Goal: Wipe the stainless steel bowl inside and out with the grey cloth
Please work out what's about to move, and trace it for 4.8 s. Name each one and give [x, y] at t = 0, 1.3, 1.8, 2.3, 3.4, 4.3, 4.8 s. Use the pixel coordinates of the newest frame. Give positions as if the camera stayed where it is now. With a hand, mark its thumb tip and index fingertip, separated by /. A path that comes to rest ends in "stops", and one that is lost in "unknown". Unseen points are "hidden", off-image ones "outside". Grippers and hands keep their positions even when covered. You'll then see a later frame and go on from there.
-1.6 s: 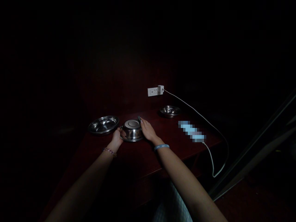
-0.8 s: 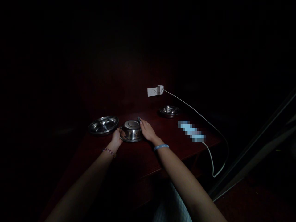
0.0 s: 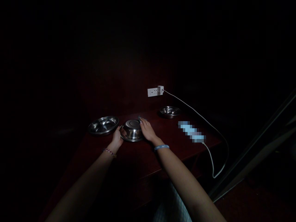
stainless steel bowl with sticker: [132, 131] [132, 134] [135, 129] [135, 129] [144, 116] [133, 121] [129, 121]
grey cloth: [140, 119] [131, 121] [144, 116] [148, 121] [153, 119] [129, 132] [135, 130]
left hand: [120, 127]/[122, 125] [122, 126]/[123, 125] [123, 122]/[124, 124] [121, 123]/[123, 123] [123, 122]/[127, 121] [119, 120]/[126, 119] [113, 120]/[121, 117]
right hand: [139, 121]/[138, 117] [129, 132]/[123, 125] [145, 117]/[143, 113] [150, 116]/[143, 116] [157, 111]/[151, 114] [128, 135]/[127, 129] [132, 131]/[133, 131]

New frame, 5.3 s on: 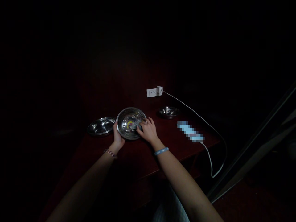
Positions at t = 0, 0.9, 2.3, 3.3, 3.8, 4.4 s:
grey cloth: [136, 125] [132, 130] [136, 123] [130, 128] [129, 130] [131, 131]
right hand: [136, 126]/[137, 127] [133, 128]/[132, 133] [135, 127]/[134, 124] [130, 132]/[125, 129] [128, 135]/[125, 133] [131, 129]/[133, 134]

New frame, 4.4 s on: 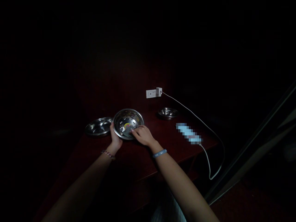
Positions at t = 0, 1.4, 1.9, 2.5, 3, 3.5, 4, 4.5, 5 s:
stainless steel bowl with sticker: [128, 124] [129, 125] [127, 124] [126, 122] [124, 122] stops
grey cloth: [129, 132] [134, 123] [130, 129] [126, 137] [129, 132] [144, 115] [130, 126] [133, 125] [136, 124]
left hand: [112, 120]/[119, 119] [113, 121]/[121, 119] [112, 121]/[120, 120] [108, 121]/[117, 119] [108, 121]/[117, 119] [105, 122]/[113, 118] [106, 122]/[114, 118] [104, 122]/[113, 117] [106, 121]/[115, 117]
right hand: [130, 130]/[131, 135] [133, 127]/[132, 126] [129, 133]/[128, 132] [124, 146]/[121, 132] [128, 133]/[124, 129] [148, 118]/[146, 114] [140, 127]/[132, 120] [137, 129]/[133, 125] [138, 123]/[137, 125]

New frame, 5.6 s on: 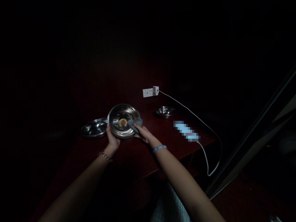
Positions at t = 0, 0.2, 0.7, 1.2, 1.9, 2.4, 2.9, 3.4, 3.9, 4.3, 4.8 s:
stainless steel bowl with sticker: [123, 121] [126, 122] [130, 117] [130, 121] [130, 122] [128, 123] [129, 126] [131, 126] [130, 126] [128, 125] [128, 125]
grey cloth: [136, 125] [137, 125] [140, 123] [141, 122] [142, 121] [147, 118] [145, 117] [138, 123] [137, 125] [133, 126] [130, 129]
left hand: [107, 122]/[116, 118] [109, 121]/[117, 118] [131, 128]/[126, 119] [125, 127]/[122, 123] [126, 126]/[125, 123] [116, 123]/[122, 121] [118, 123]/[123, 122] [120, 124]/[125, 121] [119, 123]/[123, 121] stops
right hand: [133, 124]/[131, 125] [133, 125]/[133, 126] [137, 122]/[138, 122] [138, 121]/[140, 120] [141, 121]/[141, 123] [145, 117]/[145, 117] [144, 118]/[146, 115] [138, 124]/[141, 115] [140, 122]/[142, 115] [137, 124]/[136, 118] [133, 129]/[130, 122]

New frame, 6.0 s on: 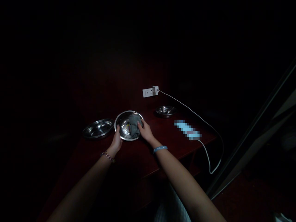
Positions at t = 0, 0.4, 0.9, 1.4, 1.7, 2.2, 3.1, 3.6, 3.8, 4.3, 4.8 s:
grey cloth: [135, 124] [132, 131] [129, 132] [129, 135] [128, 135] [129, 135] [128, 136] [128, 136] [127, 135] [127, 133] [128, 132]
left hand: [119, 124]/[124, 123] [121, 125]/[125, 124] [125, 130]/[125, 127] [127, 133]/[124, 129] [127, 133]/[125, 126] [126, 134]/[125, 128] [126, 129]/[125, 128] [125, 131]/[125, 128] stops
right hand: [136, 121]/[135, 120] [134, 127]/[132, 120] [127, 136]/[126, 135] [129, 129]/[126, 131] [127, 132]/[125, 133] [129, 128]/[125, 126] [124, 139]/[123, 131] [127, 132]/[126, 132] [125, 138]/[123, 135] [127, 139]/[123, 134] [128, 132]/[127, 131]

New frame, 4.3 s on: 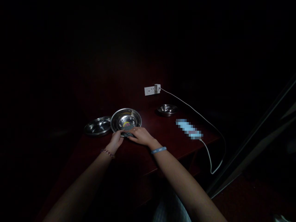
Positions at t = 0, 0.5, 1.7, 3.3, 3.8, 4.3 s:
grey cloth: [128, 131] [128, 130] [135, 128] [142, 121] [142, 122] [140, 123]
left hand: [125, 130]/[123, 126] [125, 129]/[124, 125] [124, 126]/[124, 123] [122, 123]/[122, 122] [119, 123]/[121, 120] [118, 120]/[124, 117]
right hand: [127, 137]/[124, 132] [129, 130]/[128, 129] [140, 122]/[142, 125] [141, 119]/[142, 122] [140, 119]/[142, 125] [137, 121]/[137, 126]

